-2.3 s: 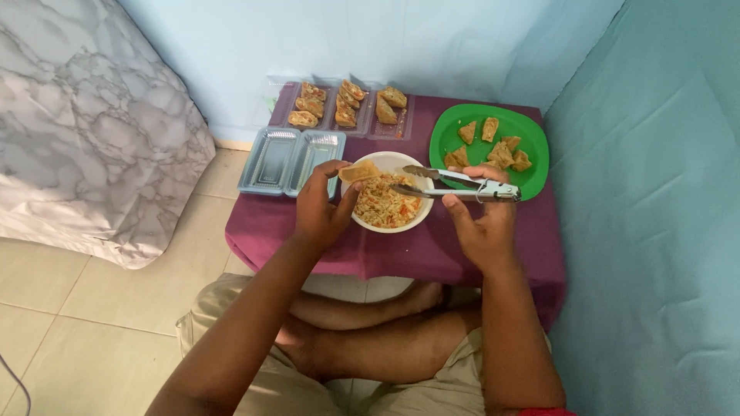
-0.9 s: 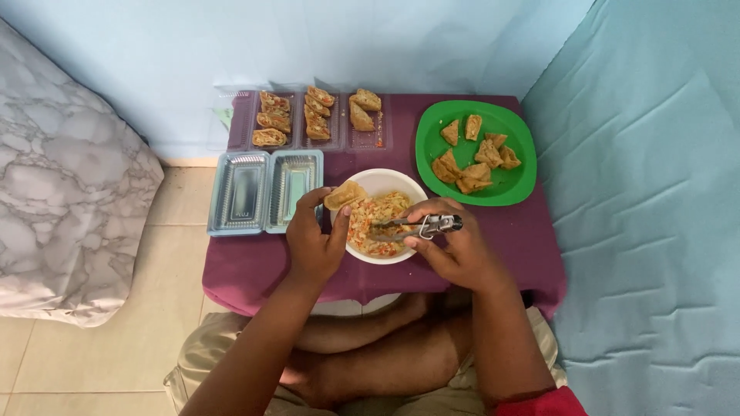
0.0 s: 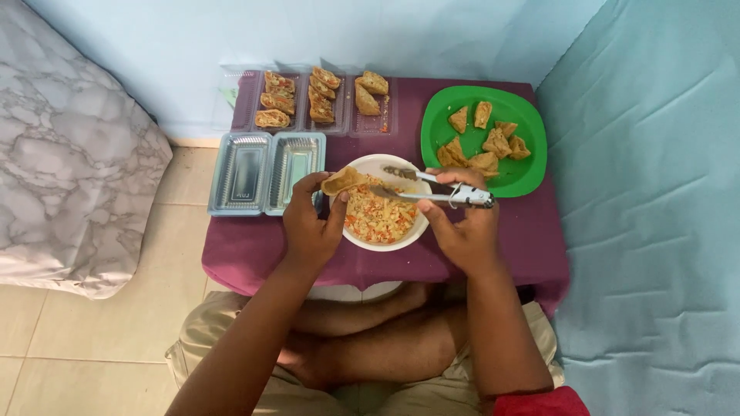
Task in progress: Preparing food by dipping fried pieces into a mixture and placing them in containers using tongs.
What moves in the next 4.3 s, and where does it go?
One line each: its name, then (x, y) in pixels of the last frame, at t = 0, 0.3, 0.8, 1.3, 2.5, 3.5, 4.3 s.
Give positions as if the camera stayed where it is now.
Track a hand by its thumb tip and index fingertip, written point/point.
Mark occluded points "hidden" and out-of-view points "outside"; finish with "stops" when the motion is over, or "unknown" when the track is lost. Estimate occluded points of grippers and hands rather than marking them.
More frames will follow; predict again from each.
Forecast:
metal tongs: (439, 190) (422, 199) (442, 198) (427, 208) (423, 213) (423, 218) (416, 213)
right hand: (420, 197)/(439, 180) (412, 208)/(422, 190) (421, 201)/(440, 194) (410, 211)/(424, 205) (409, 216)/(420, 211) (404, 225)/(415, 213) (394, 217)/(413, 210)

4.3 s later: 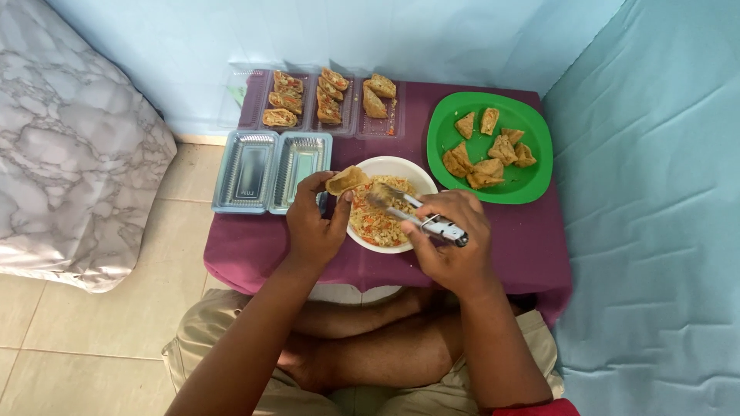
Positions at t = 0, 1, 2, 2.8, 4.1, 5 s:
metal tongs: (421, 217) (407, 225) (443, 213) (426, 218) (437, 210) (448, 206)
right hand: (399, 221)/(419, 213) (396, 233)/(405, 225) (424, 218)/(439, 215) (406, 219)/(420, 219) (429, 217)/(430, 189) (428, 203)/(452, 207)

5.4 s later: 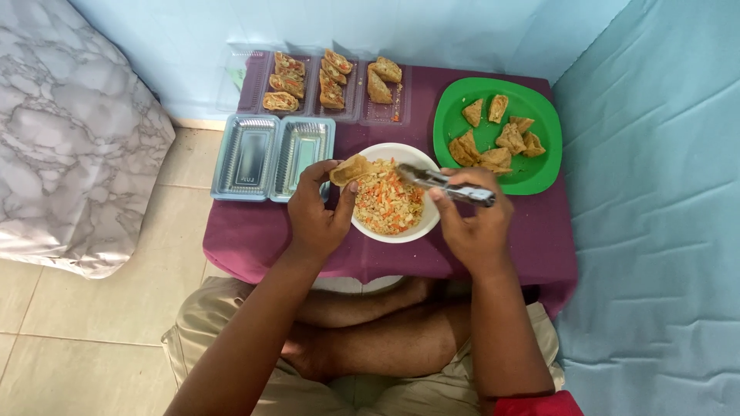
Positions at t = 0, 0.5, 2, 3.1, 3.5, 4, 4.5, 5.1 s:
metal tongs: (447, 186) (449, 191) (439, 190) (436, 212) (438, 202) (432, 197) (450, 215) (432, 217)
right hand: (431, 186)/(452, 187) (434, 194)/(453, 196) (427, 192)/(439, 192) (423, 208)/(437, 211) (424, 200)/(439, 204) (418, 195)/(433, 198) (431, 219)/(449, 215) (418, 219)/(430, 217)

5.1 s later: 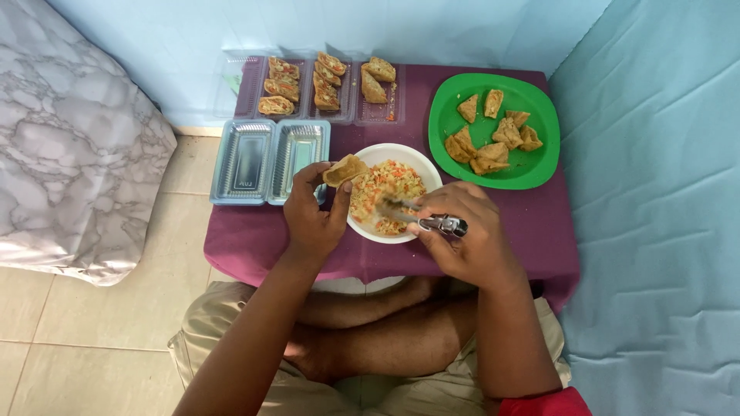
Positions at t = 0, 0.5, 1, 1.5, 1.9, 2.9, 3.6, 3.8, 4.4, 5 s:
metal tongs: (424, 218) (417, 225) (409, 217) (408, 209) (405, 211) (425, 216) (438, 209) (437, 219) (436, 216) (439, 209)
right hand: (410, 221)/(422, 218) (401, 230)/(417, 223) (396, 218)/(407, 216) (395, 212)/(410, 209) (393, 215)/(406, 209) (412, 223)/(423, 217) (428, 216)/(439, 210) (428, 227)/(440, 216) (420, 227)/(433, 214) (429, 214)/(436, 179)

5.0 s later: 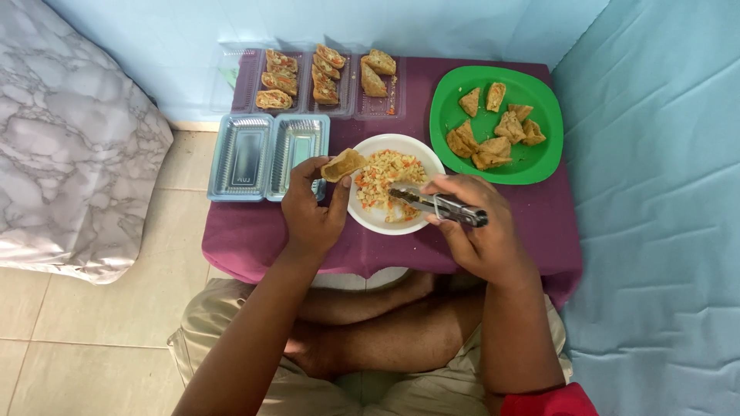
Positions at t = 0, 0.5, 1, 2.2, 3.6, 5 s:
metal tongs: (439, 205) (420, 218) (431, 205) (439, 175) (446, 178) (469, 202)
hollow fried tofu piece: (342, 165) (342, 166) (340, 165) (340, 165) (340, 174) (342, 182)
left hand: (345, 179)/(323, 160) (345, 178)/(322, 160) (345, 179)/(321, 159) (345, 178)/(321, 159) (344, 188)/(321, 171) (345, 198)/(326, 174)
right hand: (429, 210)/(437, 174) (412, 223)/(407, 205) (421, 215)/(424, 177) (415, 183)/(435, 162) (440, 176)/(456, 164) (448, 199)/(476, 193)

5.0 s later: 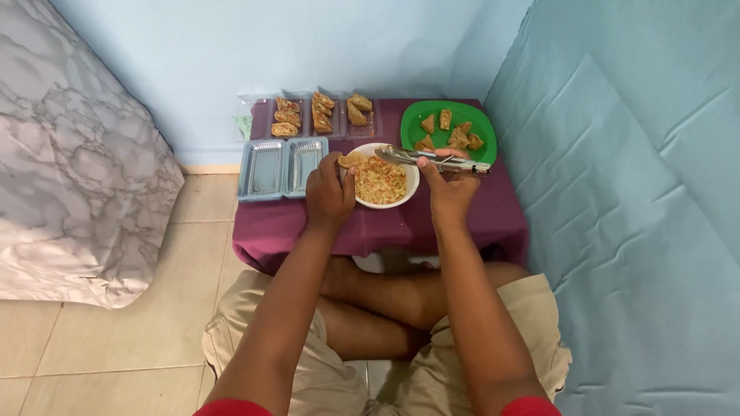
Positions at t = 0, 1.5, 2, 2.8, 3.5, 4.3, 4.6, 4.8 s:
metal tongs: (434, 159) (433, 142) (436, 148) (428, 151) (424, 155) (436, 156) (407, 164) (413, 160)
right hand: (420, 157)/(438, 155) (417, 150)/(434, 142) (412, 159)/(431, 143) (408, 162)/(421, 148) (401, 168)/(413, 155) (412, 175)/(423, 154) (387, 178)/(394, 164) (391, 173)/(402, 163)

